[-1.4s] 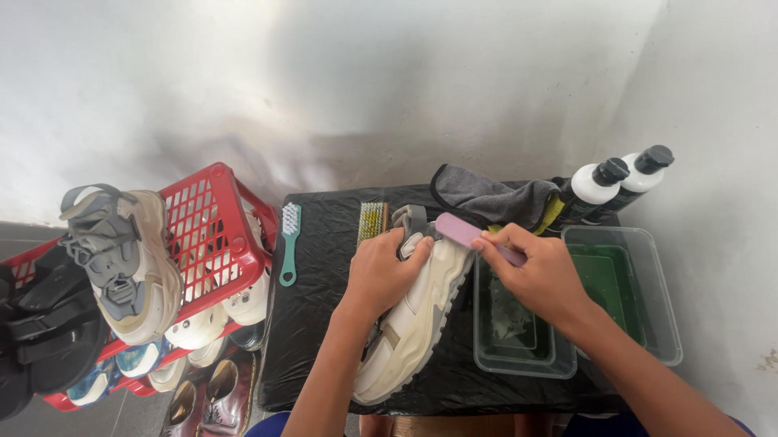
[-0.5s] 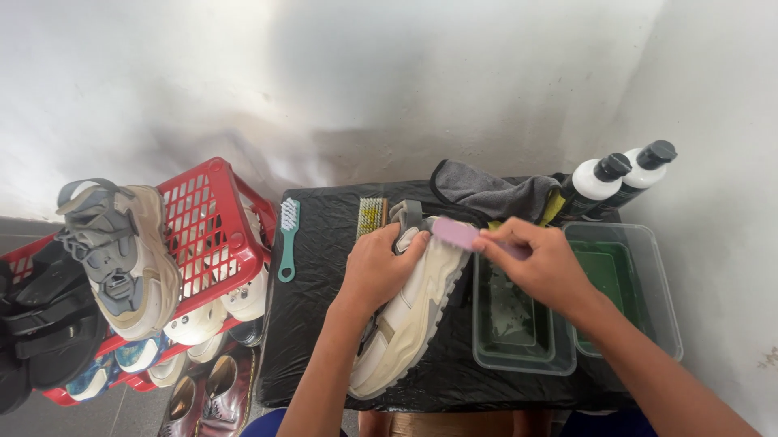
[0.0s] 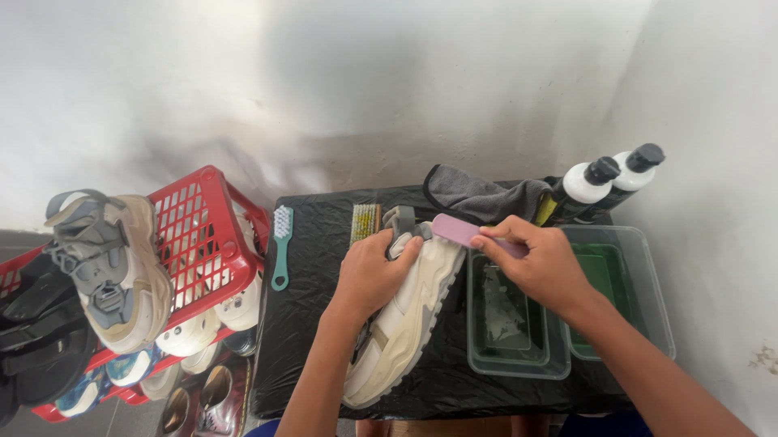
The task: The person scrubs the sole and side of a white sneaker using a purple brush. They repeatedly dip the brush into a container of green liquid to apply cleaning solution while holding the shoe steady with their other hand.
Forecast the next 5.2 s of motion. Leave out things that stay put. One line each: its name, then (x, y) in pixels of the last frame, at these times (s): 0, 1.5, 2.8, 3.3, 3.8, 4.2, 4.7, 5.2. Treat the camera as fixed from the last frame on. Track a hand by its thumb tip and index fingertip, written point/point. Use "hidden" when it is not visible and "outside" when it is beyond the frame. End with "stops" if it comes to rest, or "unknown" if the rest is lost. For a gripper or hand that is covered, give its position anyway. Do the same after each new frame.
purple scrub brush: (475, 237) (489, 231) (477, 260) (488, 242) (483, 252) (488, 246) (470, 269) (484, 248)
right hand: (478, 242)/(482, 236) (489, 234)/(500, 239) (475, 262)/(484, 258) (487, 249)/(497, 247) (482, 261)/(489, 253) (488, 247)/(495, 243) (473, 270)/(476, 268) (485, 249)/(491, 244)

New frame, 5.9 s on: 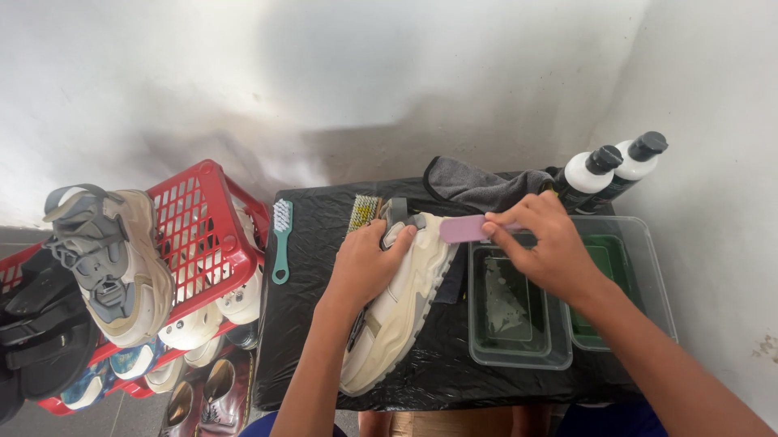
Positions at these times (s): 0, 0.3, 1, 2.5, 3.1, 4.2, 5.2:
purple scrub brush: (484, 227) (485, 225) (491, 231) (474, 255) (455, 284) (452, 297) (452, 293)
right hand: (487, 229)/(492, 226) (488, 230)/(497, 228) (490, 235)/(501, 235) (477, 260)/(483, 257) (456, 287)/(467, 283) (450, 299)/(461, 295) (451, 294)/(464, 290)

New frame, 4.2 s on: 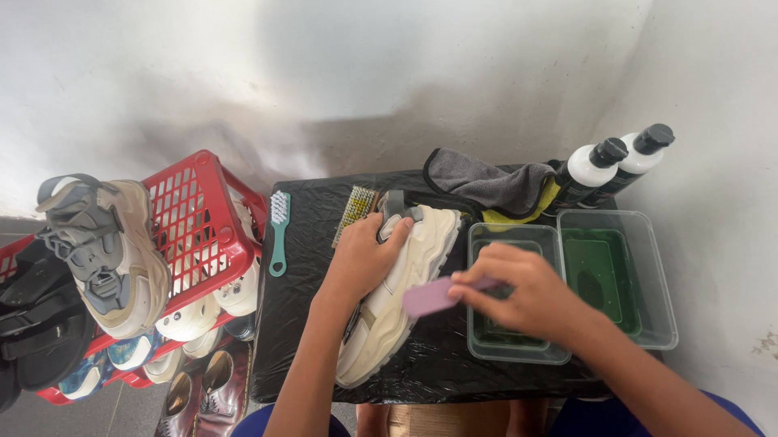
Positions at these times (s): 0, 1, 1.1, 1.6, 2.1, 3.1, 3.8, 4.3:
purple scrub brush: (451, 291) (451, 288) (458, 272) (468, 263) (471, 259) (490, 212) (487, 225) (494, 215)
right hand: (449, 293)/(460, 289) (450, 289)/(464, 284) (459, 276)/(470, 272) (471, 266)/(480, 265) (474, 261)/(484, 262) (489, 209)/(499, 213) (489, 227)/(495, 234) (495, 216)/(504, 219)

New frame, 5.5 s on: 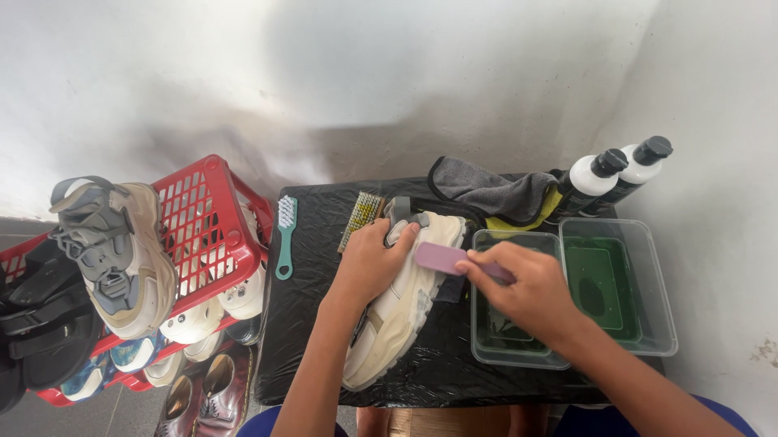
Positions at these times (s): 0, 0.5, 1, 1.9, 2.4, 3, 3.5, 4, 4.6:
right hand: (462, 265)/(471, 264) (464, 262)/(476, 260) (466, 249)/(475, 248) (465, 252)/(477, 250) (465, 256)/(476, 255) (467, 255)/(477, 256) (457, 276)/(472, 272) (466, 257)/(481, 260) (468, 259)/(481, 264)

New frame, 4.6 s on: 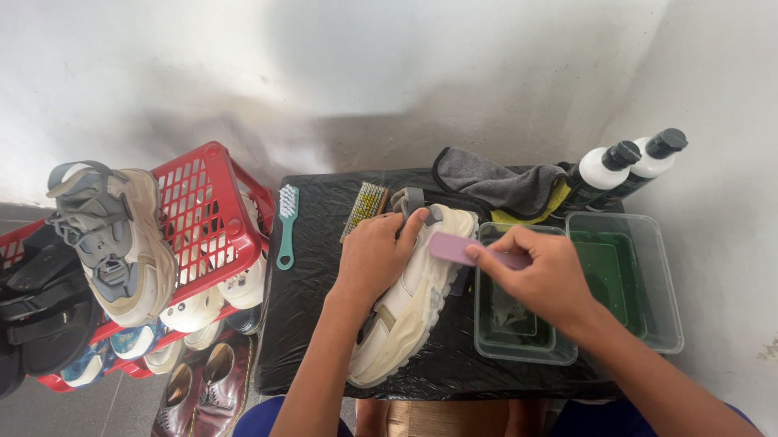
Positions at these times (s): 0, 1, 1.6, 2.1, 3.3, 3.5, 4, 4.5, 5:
purple scrub brush: (475, 252) (470, 262) (463, 276) (446, 307) (467, 270) (449, 306) (473, 266) (456, 300) (471, 257)
right hand: (475, 253)/(488, 257) (464, 262)/(484, 262) (458, 275)/(478, 274) (443, 308)/(462, 304) (464, 265)/(482, 269) (445, 305)/(462, 298) (469, 263)/(487, 267) (453, 298)/(471, 296) (469, 254)/(487, 261)

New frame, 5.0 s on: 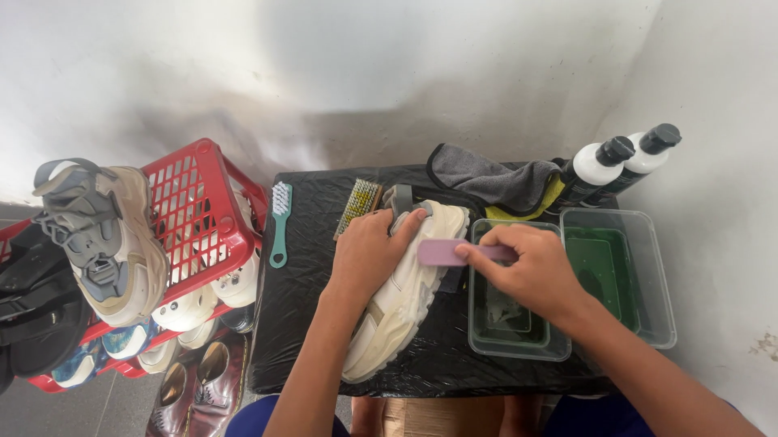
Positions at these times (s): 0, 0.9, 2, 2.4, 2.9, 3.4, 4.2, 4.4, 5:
purple scrub brush: (464, 252) (456, 262) (466, 242) (467, 243) (460, 254) (437, 304) (436, 303) (430, 321) (444, 297)
right hand: (463, 249)/(481, 256) (452, 264)/(470, 270) (463, 245)/(481, 257) (464, 243)/(484, 256) (456, 252)/(477, 262) (437, 307)/(451, 313) (436, 305)/(452, 307) (428, 324)/(448, 324) (442, 301)/(456, 308)

